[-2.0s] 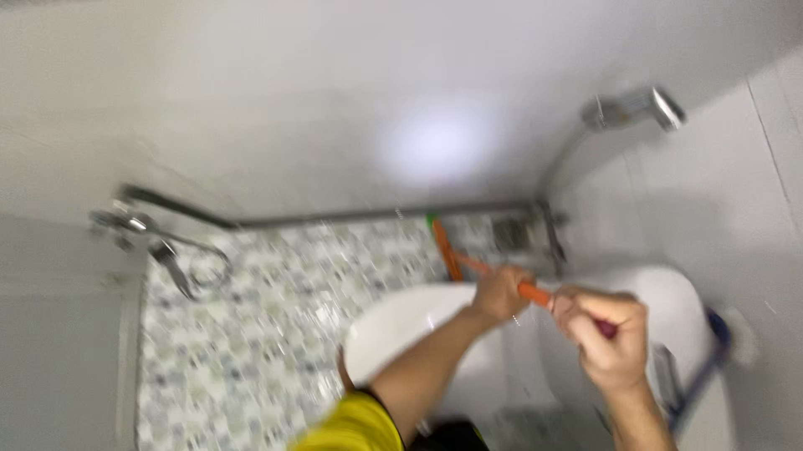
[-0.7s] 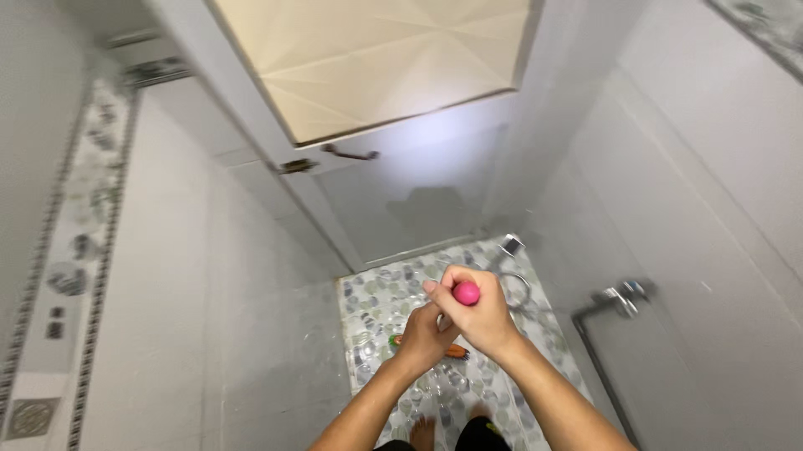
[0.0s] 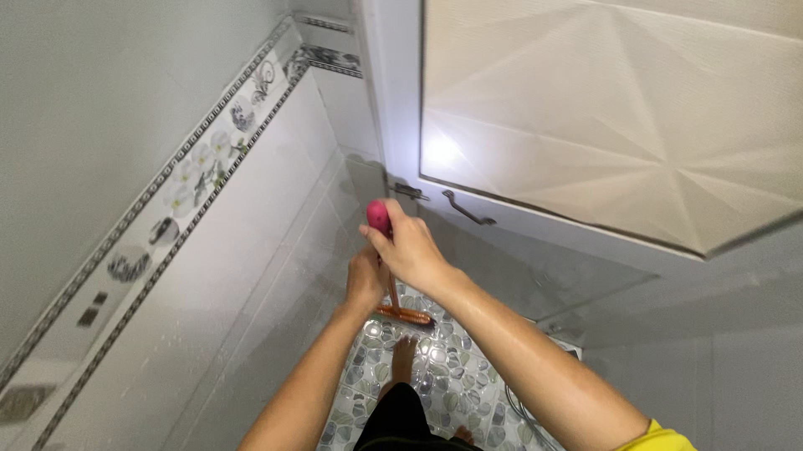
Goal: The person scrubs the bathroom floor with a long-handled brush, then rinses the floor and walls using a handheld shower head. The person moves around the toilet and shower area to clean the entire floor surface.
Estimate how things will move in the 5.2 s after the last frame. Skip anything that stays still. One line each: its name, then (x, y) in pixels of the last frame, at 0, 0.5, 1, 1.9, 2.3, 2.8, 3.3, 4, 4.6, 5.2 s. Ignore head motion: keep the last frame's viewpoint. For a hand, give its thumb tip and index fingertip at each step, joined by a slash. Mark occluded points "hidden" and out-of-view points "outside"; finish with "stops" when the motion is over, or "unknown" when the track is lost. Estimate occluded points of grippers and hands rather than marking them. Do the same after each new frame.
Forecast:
orange long-handled floor brush: (388, 273) (373, 208) (359, 191) (393, 242) (393, 242) hidden hidden hidden hidden hidden
left hand: (387, 255)/(386, 248) (388, 204)/(384, 207) (381, 219)/(376, 212) (532, 323)/(538, 340) outside outside outside unknown
right hand: (366, 229)/(379, 212) (355, 167)/(369, 173) (346, 180)/(359, 187) (543, 344)/(553, 334) outside outside outside outside unknown

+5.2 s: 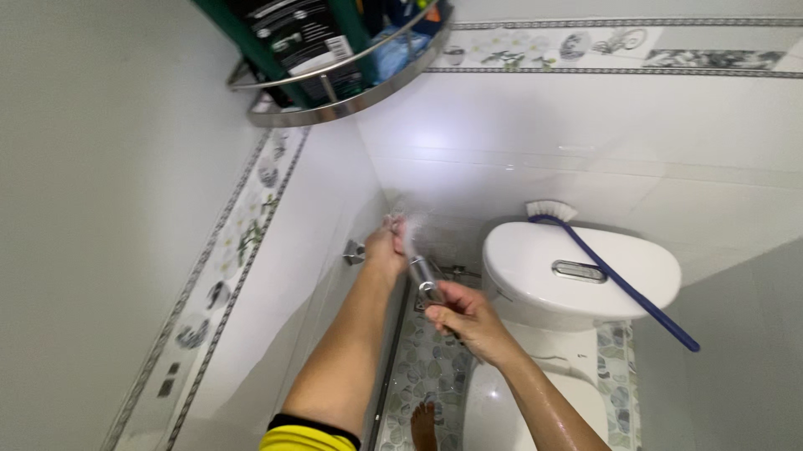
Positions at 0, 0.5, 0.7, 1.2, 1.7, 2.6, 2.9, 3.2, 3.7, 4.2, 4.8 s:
chrome handheld bidet sprayer: (428, 286) (400, 257) (376, 255) (393, 256) (415, 224) (409, 232) (428, 246) (420, 277) (433, 291) (414, 392) outside
left hand: (387, 216)/(401, 218) (404, 265)/(400, 258) (376, 273)/(390, 291) (395, 278)/(400, 299) (377, 253)/(368, 240) (342, 263)/(342, 219) (347, 257)/(343, 220) (342, 280)/(339, 245) (322, 336)/(318, 293) (296, 406)/(295, 354) outside
right hand: (428, 312)/(422, 294) (432, 218)/(399, 245) (402, 206)/(382, 221) (415, 206)/(388, 227) (387, 248)/(409, 248) (394, 256)/(399, 257) (409, 267)/(418, 271) (412, 295)/(413, 292) (407, 306)/(423, 308) (409, 375)/(415, 376) outside

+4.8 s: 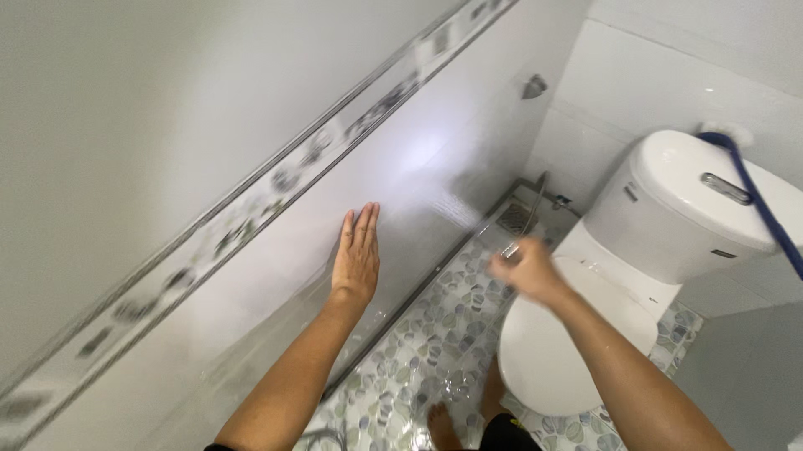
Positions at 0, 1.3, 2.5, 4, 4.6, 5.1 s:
chrome handheld bidet sprayer: (506, 248) (434, 223) (367, 305) (555, 232) (659, 173) (659, 131)
left hand: (368, 261)/(370, 222) (473, 272)/(433, 241) (414, 318)/(387, 309) (577, 249)/(563, 246) (713, 213)/(632, 182) (687, 161)/(655, 152)
right hand: (491, 260)/(494, 256) (422, 239)/(429, 246) (371, 326)/(383, 324) (534, 249)/(545, 262) (613, 185)/(627, 204) (620, 150)/(636, 170)

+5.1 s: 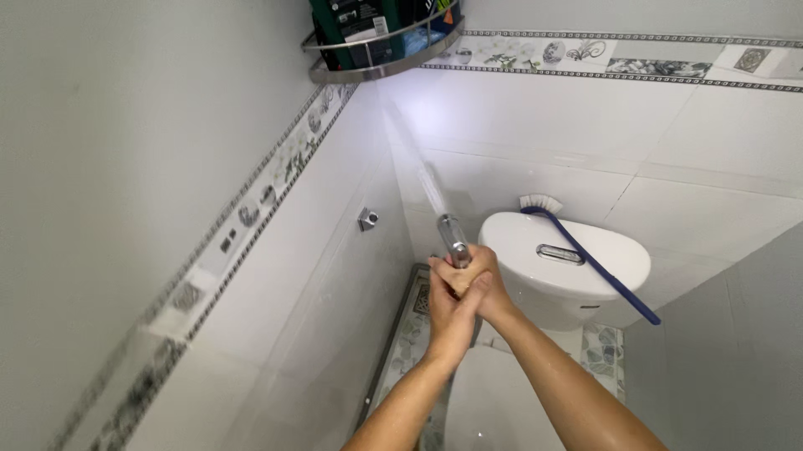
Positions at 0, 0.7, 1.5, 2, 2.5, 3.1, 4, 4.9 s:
chrome handheld bidet sprayer: (455, 244) (563, 249) (614, 322) (697, 326) (712, 358) (788, 388) outside (739, 346)
left hand: (479, 277)/(462, 262) (536, 289)/(529, 263) (601, 370)/(587, 332) (681, 356)/(655, 312) (702, 371)/(690, 369) (766, 393)/(762, 392) outside (718, 352)/(704, 348)
right hand: (438, 265)/(458, 279) (519, 255)/(520, 271) (567, 323)/(569, 329) (643, 322)/(648, 336) (671, 347)/(662, 361) (737, 370)/(729, 389) (720, 443)/outside (691, 331)/(681, 352)

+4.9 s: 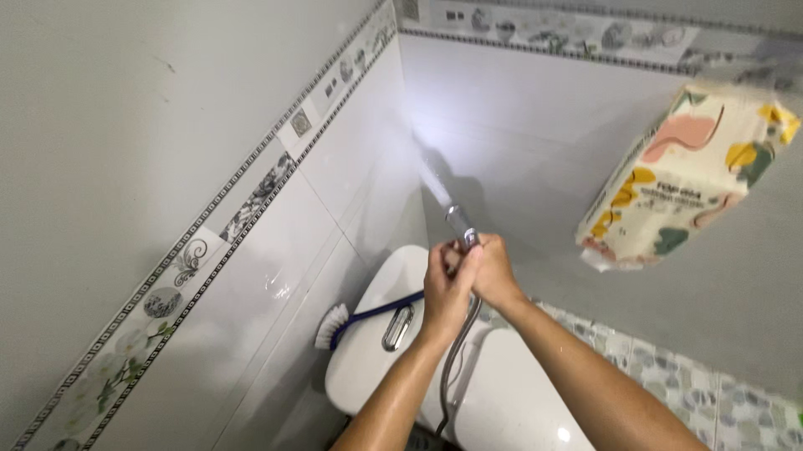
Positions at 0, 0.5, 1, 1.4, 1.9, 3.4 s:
chrome handheld bidet sprayer: (464, 231) (391, 273) (369, 301) (363, 314) (340, 409) outside
left hand: (473, 253)/(461, 251) (404, 295)/(393, 294) (385, 328)/(370, 327) (381, 340)/(366, 343) (383, 421)/(359, 403) outside
right hand: (447, 253)/(460, 266) (379, 302)/(392, 309) (363, 329)/(371, 336) (354, 349)/(363, 352) (359, 433)/(370, 427) outside

